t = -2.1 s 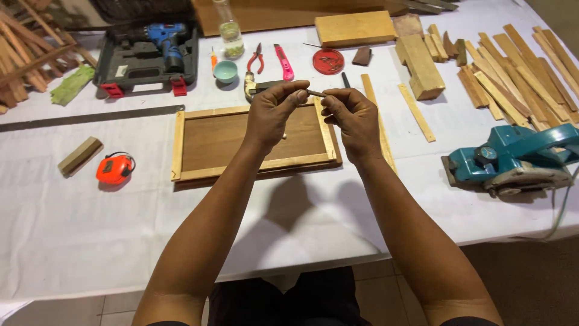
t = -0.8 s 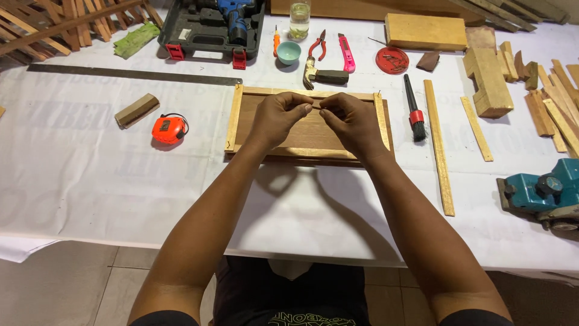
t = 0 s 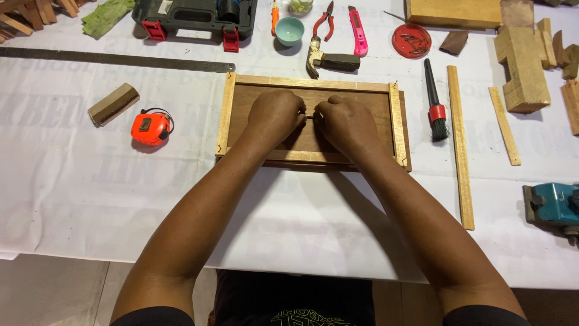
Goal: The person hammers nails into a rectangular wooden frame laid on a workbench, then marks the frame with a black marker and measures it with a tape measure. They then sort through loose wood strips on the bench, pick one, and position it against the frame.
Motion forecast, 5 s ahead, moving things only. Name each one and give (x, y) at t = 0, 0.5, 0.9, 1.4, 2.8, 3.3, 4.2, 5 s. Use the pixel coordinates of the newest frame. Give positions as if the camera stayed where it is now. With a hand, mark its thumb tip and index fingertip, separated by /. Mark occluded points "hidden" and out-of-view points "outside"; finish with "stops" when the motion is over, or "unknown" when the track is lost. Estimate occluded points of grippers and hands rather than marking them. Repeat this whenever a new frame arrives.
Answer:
claw hammer with black handle: (330, 61) (330, 61) (330, 61) (323, 73) (315, 108) (328, 96) (322, 102) (312, 74)
left hand: (305, 118)/(301, 113) (326, 93)/(324, 73) (324, 60)/(326, 43) (321, 73)/(314, 66) (315, 112)/(317, 95) (312, 103)/(312, 75) (299, 117)/(292, 113) (279, 71)/(278, 63)
right hand: (320, 116)/(320, 114) (338, 97)/(342, 80) (340, 69)/(338, 50) (330, 80)/(330, 63) (316, 122)/(324, 102) (327, 96)/(322, 108) (314, 109)/(320, 106) (308, 71)/(301, 76)

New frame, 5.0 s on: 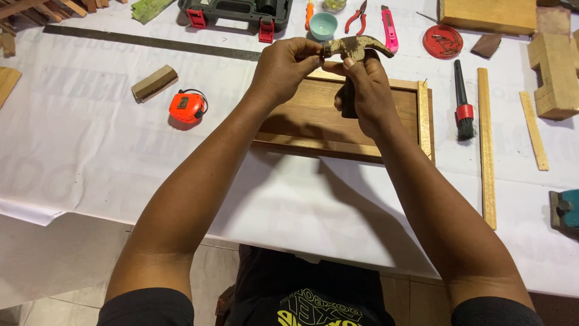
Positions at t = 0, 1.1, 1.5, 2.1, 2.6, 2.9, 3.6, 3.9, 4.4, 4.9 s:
claw hammer with black handle: (354, 62) (478, 95) (466, 96) (465, 113) (483, 119) (478, 130) (461, 150) (466, 146) (467, 156) (461, 162)
left hand: (320, 58)/(320, 50) (424, 96)/(422, 88) (425, 104)/(419, 98) (422, 107)/(417, 103) (429, 107)/(425, 100) (418, 123)/(419, 119) (417, 126)/(418, 122) (423, 124)/(420, 118) (414, 134)/(416, 129) (414, 136)/(416, 131)
right hand: (350, 58)/(342, 63) (459, 97)/(453, 103) (445, 108)/(446, 112) (446, 125)/(460, 98) (457, 129)/(476, 99) (455, 138)/(471, 112) (447, 151)/(454, 130) (451, 150)/(460, 125) (449, 158)/(458, 134) (445, 164)/(452, 140)

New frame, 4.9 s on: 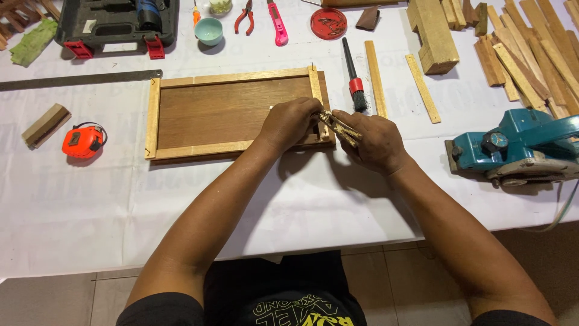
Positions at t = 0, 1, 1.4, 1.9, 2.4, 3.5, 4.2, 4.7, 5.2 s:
small metal nail punch: hidden (255, 101) (250, 103) (244, 106) (238, 109) (234, 101) (295, 60) (303, 35) (302, 35)
claw hammer with black handle: (341, 129) (265, 97) (238, 95) (231, 55) (235, 43) stops
left hand: (317, 115)/(318, 110) (245, 103)/(247, 100) (235, 103)/(232, 100) (227, 85)/(227, 34) (230, 63)/(230, 35) (227, 105)/(220, 103) (282, 58)/(278, 63) (293, 29)/(291, 33) (303, 40)/(300, 34)
right hand: (341, 135)/(334, 111) (270, 110)/(267, 77) (243, 106)/(241, 81) (241, 64)/(239, 47) (242, 48)/(240, 37) (238, 102)/(237, 95) (299, 58)/(303, 57) (306, 33)/(309, 26) (314, 46)/(317, 35)

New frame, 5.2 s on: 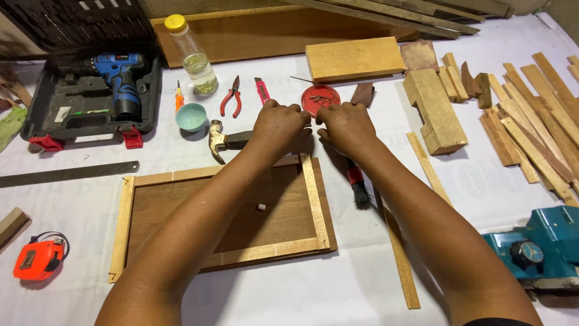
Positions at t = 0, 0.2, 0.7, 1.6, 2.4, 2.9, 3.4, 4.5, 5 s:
black brush with red collar: (355, 174) (355, 174) (374, 187) (319, 191) (336, 222) (318, 175) (343, 208) (338, 191) (315, 153)
left hand: (307, 131)/(303, 124) (328, 151)/(323, 140) (352, 201)/(347, 186) (325, 263)/(306, 209) (325, 261)/(291, 188) (325, 262)/(294, 187) (323, 258)/(295, 189) (322, 259)/(293, 189) (320, 256)/(293, 182)
right hand: (319, 135)/(321, 123) (334, 152)/(341, 137) (359, 179)/(364, 162) (316, 179)/(321, 155) (324, 204)/(331, 185) (305, 164)/(312, 148) (323, 206)/(333, 188) (319, 205)/(327, 190) (300, 160)/(306, 145)

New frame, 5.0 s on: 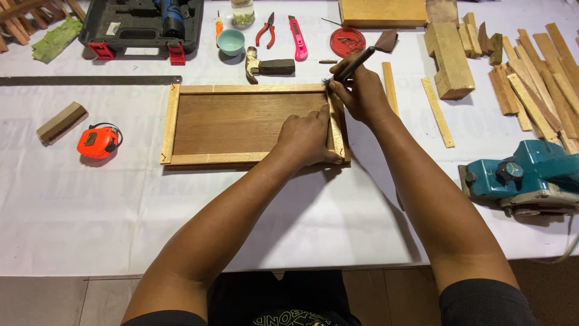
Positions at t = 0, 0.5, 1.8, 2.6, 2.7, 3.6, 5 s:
black brush with red collar: (350, 67) (369, 102) (369, 88) (382, 76) stops
orange tape measure: (98, 142) (98, 142) (98, 142) (98, 142) (98, 142) (98, 142) (76, 102)
left hand: (337, 165)/(322, 103) (338, 166)/(321, 114) (360, 98)/(369, 85) (303, 134)/(302, 96) (280, 141)/(277, 104) (74, 91)/(52, 44) (20, 108)/(17, 52)
right hand: (331, 83)/(339, 69) (346, 132)/(352, 122) (372, 104)/(377, 95) (301, 120)/(309, 98) (275, 129)/(283, 106) (62, 74)/(56, 40) (49, 77)/(70, 77)

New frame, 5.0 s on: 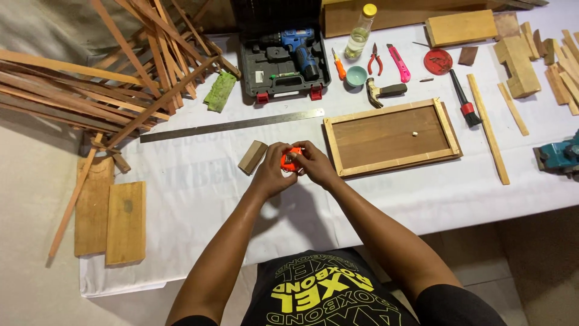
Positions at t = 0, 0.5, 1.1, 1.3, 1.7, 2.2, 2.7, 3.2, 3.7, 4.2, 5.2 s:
orange tape measure: (290, 160) (317, 142) (354, 137) (362, 145) (368, 145) (397, 147) (406, 153) (413, 153) (416, 154) (409, 152) (414, 153)
left hand: (295, 176)/(289, 147) (337, 148)/(329, 128) (370, 132)/(366, 130) (379, 139)/(372, 140) (379, 138)/(374, 142) (402, 143)/(398, 152) (406, 153)/(402, 154) (410, 153)/(407, 156) (413, 154)/(408, 155) (409, 153)/(402, 147) (411, 154)/(404, 154)
right hand: (293, 153)/(292, 148) (331, 137)/(328, 137) (385, 132)/(385, 133) (392, 137)/(392, 137) (410, 132)/(408, 132) (440, 137)/(438, 133) (451, 143)/(447, 140) (450, 145)/(448, 143) (450, 143)/(449, 142) (450, 142)/(449, 139) (454, 142)/(455, 142)

